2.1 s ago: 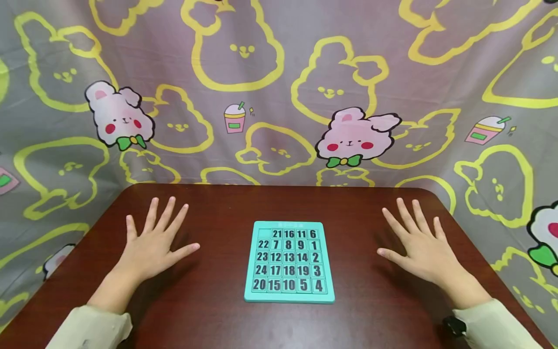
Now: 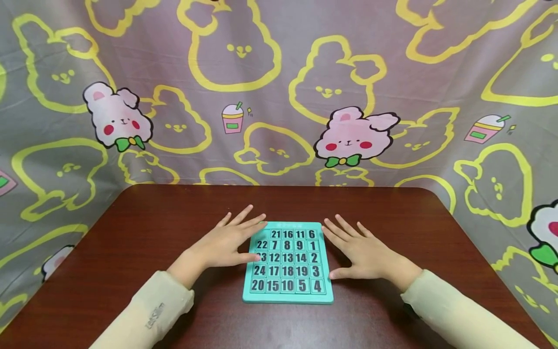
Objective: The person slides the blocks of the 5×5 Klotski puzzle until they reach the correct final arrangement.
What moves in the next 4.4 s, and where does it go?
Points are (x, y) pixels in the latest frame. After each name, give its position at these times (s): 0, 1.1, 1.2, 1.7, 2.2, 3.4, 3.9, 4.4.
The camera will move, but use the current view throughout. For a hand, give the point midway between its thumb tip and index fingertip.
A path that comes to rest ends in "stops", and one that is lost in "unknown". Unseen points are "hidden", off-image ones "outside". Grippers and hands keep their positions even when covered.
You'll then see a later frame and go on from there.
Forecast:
teal number tile 21: (276, 235) (276, 235) (276, 235) (275, 235) (268, 234) (264, 234) hidden hidden
left hand: (264, 241) (275, 246) (276, 246) (277, 247) (269, 247) (276, 242) (288, 243) (290, 245)

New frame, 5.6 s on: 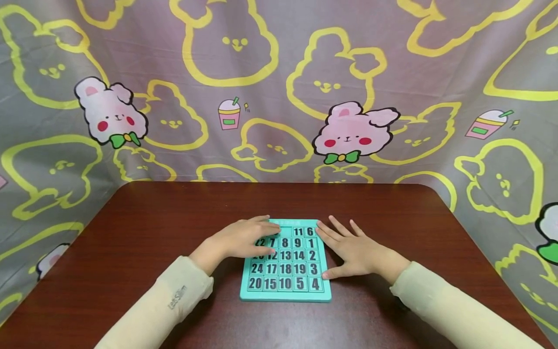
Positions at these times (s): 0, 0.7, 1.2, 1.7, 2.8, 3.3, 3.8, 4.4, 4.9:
teal number tile 6: (310, 232) (310, 232) (310, 232) (310, 232) (310, 232) (310, 231) (309, 231) (298, 232) (297, 231)
left hand: (278, 242) (295, 245) (296, 246) (288, 246) (300, 244) (309, 245) (308, 245) (297, 246) (294, 246)

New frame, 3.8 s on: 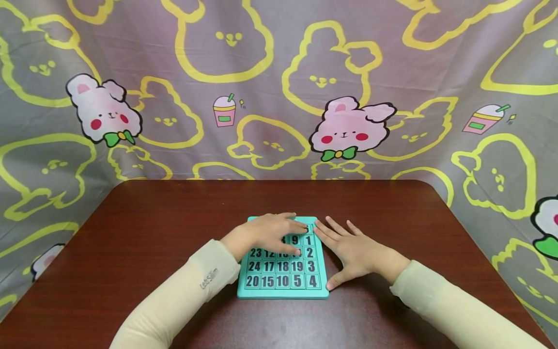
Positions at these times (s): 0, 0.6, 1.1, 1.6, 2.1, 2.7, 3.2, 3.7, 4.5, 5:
teal number tile 6: (306, 229) (295, 229) stops
teal number tile 1: (309, 240) (309, 240) (309, 240) (309, 240) (309, 240) (308, 240) (308, 235) (308, 230) stops
left hand: (305, 243) (294, 243) (291, 243) (264, 245) (249, 250) stops

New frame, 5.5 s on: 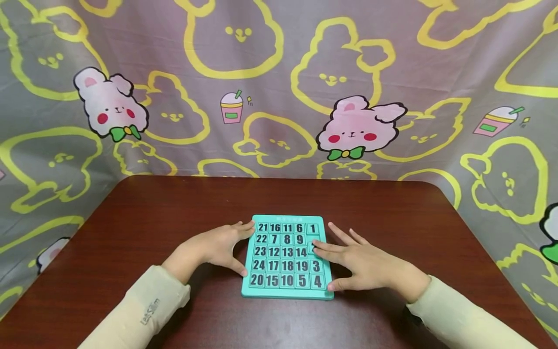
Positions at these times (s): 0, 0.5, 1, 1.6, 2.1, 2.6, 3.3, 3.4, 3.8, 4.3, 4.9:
teal number tile 3: (316, 267) (316, 267) (316, 267) (315, 265) (315, 261) (315, 258) (314, 253) stops
teal number tile 4: (317, 281) (317, 281) (317, 281) (317, 281) (317, 281) (317, 281) (317, 281) (317, 281) (317, 280) (316, 274) (315, 266)
right hand: (319, 269) (318, 260) (324, 267) (322, 290) (321, 284) unknown

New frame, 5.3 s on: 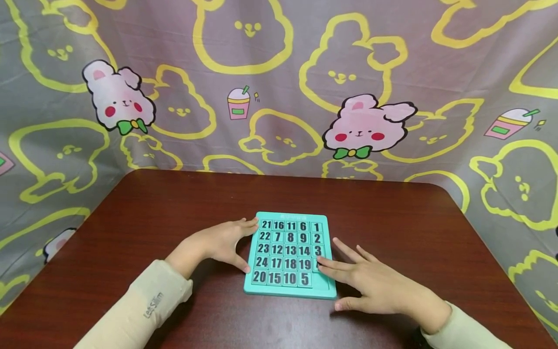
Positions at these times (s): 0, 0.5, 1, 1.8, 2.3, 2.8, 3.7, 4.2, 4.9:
teal number tile 5: (304, 279) (304, 279) (306, 279) (318, 279) (320, 281) hidden hidden hidden hidden
teal number tile 10: (289, 278) (289, 278) (289, 278) (289, 278) (289, 278) (290, 278) (300, 279) (305, 280) hidden
right hand: (324, 288) (312, 299) (309, 303) (321, 302) (317, 295) (297, 297) (308, 305) (313, 304) (289, 298)

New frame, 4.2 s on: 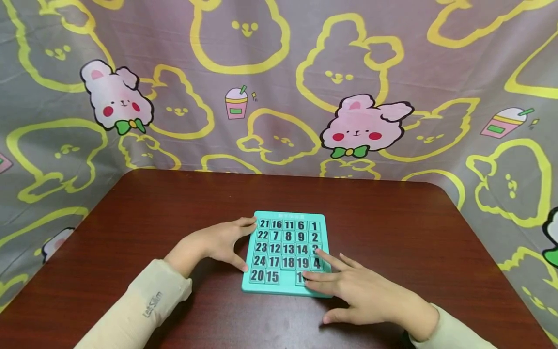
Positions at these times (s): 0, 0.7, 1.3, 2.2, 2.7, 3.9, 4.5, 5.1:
teal number tile 15: (272, 276) (272, 276) (273, 277) (288, 278) stops
teal number tile 20: (257, 275) (257, 275) (257, 275) (257, 275) (257, 275) (268, 276) stops
right hand: (310, 303) (286, 296) (281, 299) (295, 297) (272, 287) (270, 290) (274, 288) (264, 273)

